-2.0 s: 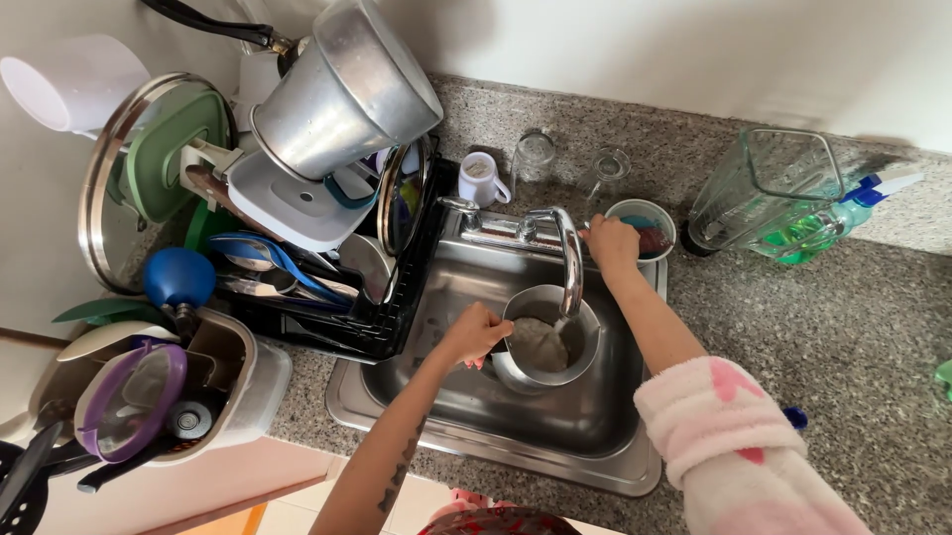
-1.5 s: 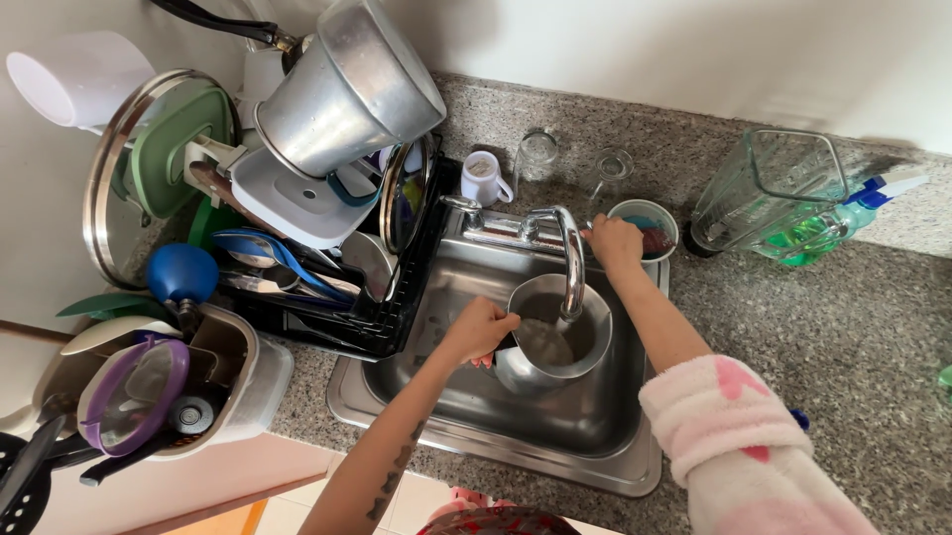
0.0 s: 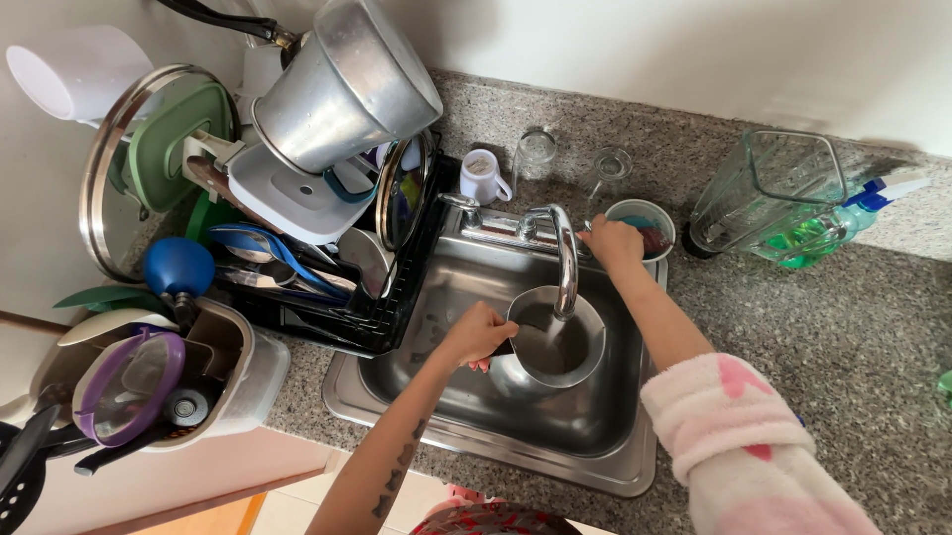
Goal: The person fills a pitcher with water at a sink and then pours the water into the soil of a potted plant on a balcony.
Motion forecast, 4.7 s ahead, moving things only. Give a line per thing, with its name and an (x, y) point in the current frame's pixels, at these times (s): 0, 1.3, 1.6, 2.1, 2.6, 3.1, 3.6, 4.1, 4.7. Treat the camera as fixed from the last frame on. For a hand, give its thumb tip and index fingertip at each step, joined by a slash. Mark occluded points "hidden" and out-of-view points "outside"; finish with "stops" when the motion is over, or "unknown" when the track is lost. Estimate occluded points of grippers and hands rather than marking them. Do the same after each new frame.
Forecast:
chrome faucet lever handle: (586, 235) (605, 245) (605, 245) (602, 239) stops
left hand: (508, 332)/(500, 353) (539, 363)/(532, 317) (526, 345)/(534, 313) (523, 355)/(531, 310) (519, 351)/(535, 317) (512, 352)/(527, 315) (519, 358)/(532, 313) (518, 357)/(533, 314) (519, 359)/(535, 322)
right hand: (581, 233)/(605, 234) (581, 303)/(583, 316) (586, 295)/(588, 311) (601, 248)/(617, 249) stops

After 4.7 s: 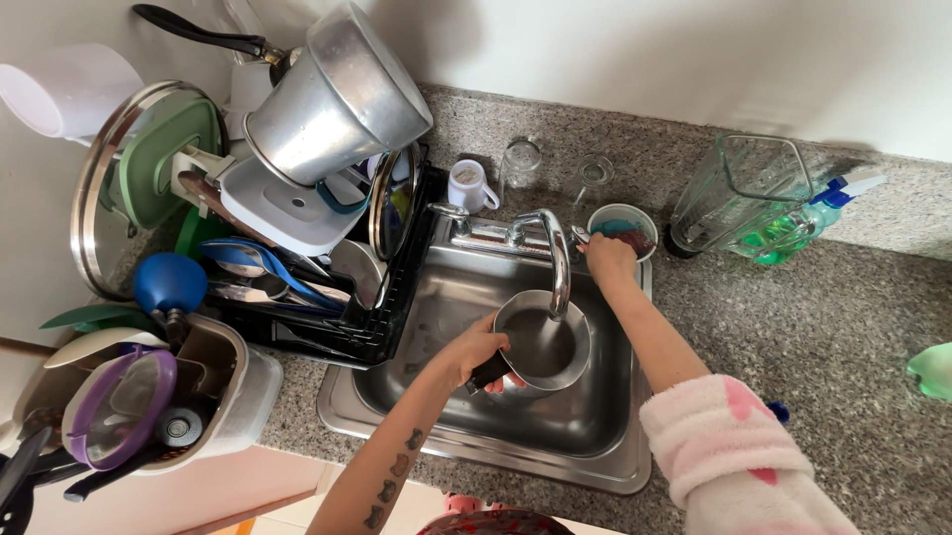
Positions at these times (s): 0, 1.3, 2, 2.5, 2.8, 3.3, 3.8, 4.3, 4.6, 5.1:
metal pitcher with black handle: (540, 343) (540, 346) (544, 357) (539, 362) stops

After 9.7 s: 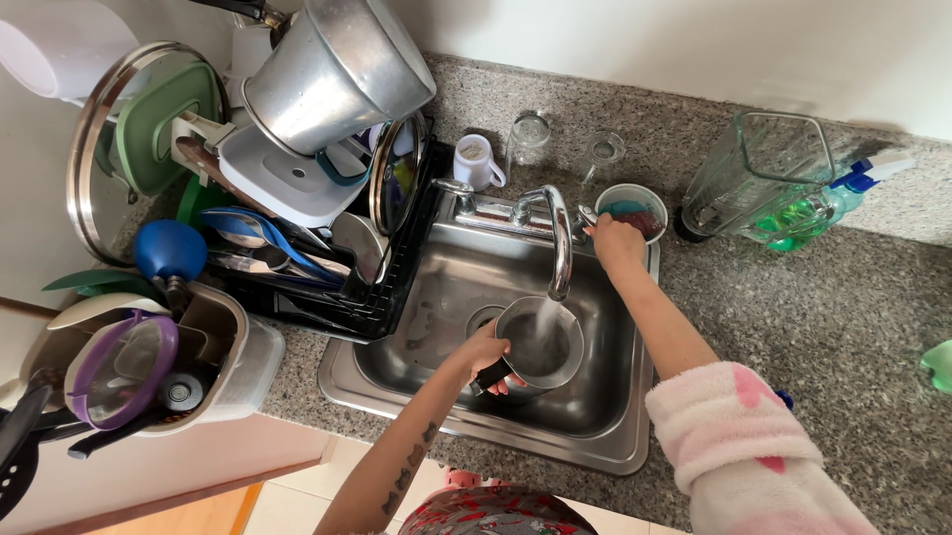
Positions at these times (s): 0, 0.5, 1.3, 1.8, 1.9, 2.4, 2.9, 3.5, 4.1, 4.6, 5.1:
metal pitcher with black handle: (537, 345) (538, 347) (534, 347) (533, 345) (533, 344) (533, 349) (505, 341) (339, 492) outside outside outside
left hand: (523, 337)/(531, 297) (523, 337)/(531, 298) (521, 337)/(531, 296) (518, 334)/(526, 294) (517, 334)/(525, 294) (517, 334)/(524, 292) (464, 354)/(469, 307) outside/(298, 493) outside outside outside
right hand: (588, 228)/(607, 233) (588, 228)/(608, 233) (601, 228)/(614, 225) (598, 228)/(612, 209) (585, 244)/(601, 225) (556, 311)/(575, 345) (545, 396)/(540, 301) (389, 521)/(362, 412) outside outside outside

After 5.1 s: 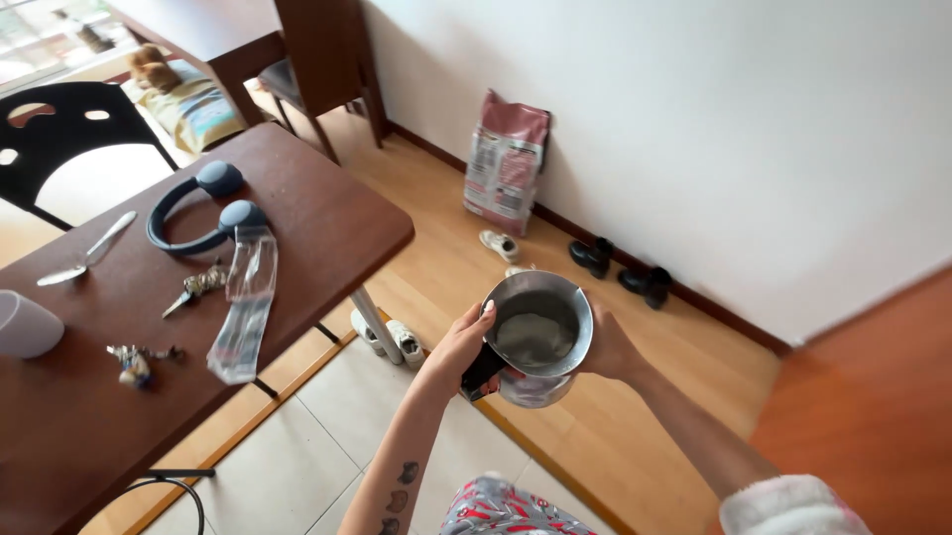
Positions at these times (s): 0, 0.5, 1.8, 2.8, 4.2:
metal pitcher with black handle: (535, 333) (506, 168) (307, 48) (94, 25) outside
left hand: (496, 306)/(493, 309) (473, 159)/(482, 166) (288, 59)/(291, 60) (78, 37)/(83, 40) outside
right hand: (545, 370)/(553, 306) (518, 197)/(516, 154) (323, 55)/(297, 36) (118, 30)/(89, 18) outside

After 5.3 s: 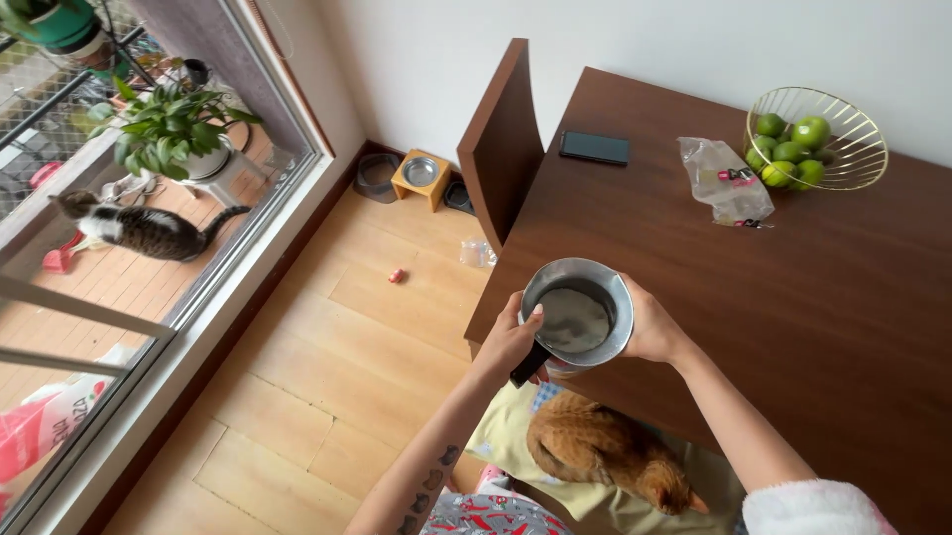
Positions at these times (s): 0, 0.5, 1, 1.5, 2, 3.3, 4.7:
metal pitcher with black handle: (574, 317) (570, 288) (563, 289) (567, 299) (553, 297) hidden hidden
left hand: (538, 312)/(545, 297) (539, 280)/(546, 275) (535, 277)/(539, 273) (540, 293)/(531, 285) (428, 273)/(438, 273) (13, 199)/(34, 195) outside
right hand: (592, 354)/(595, 271) (582, 330)/(589, 257) (573, 328)/(587, 257) (601, 335)/(597, 266) (609, 271)/(597, 228) (99, 136)/(91, 132) outside

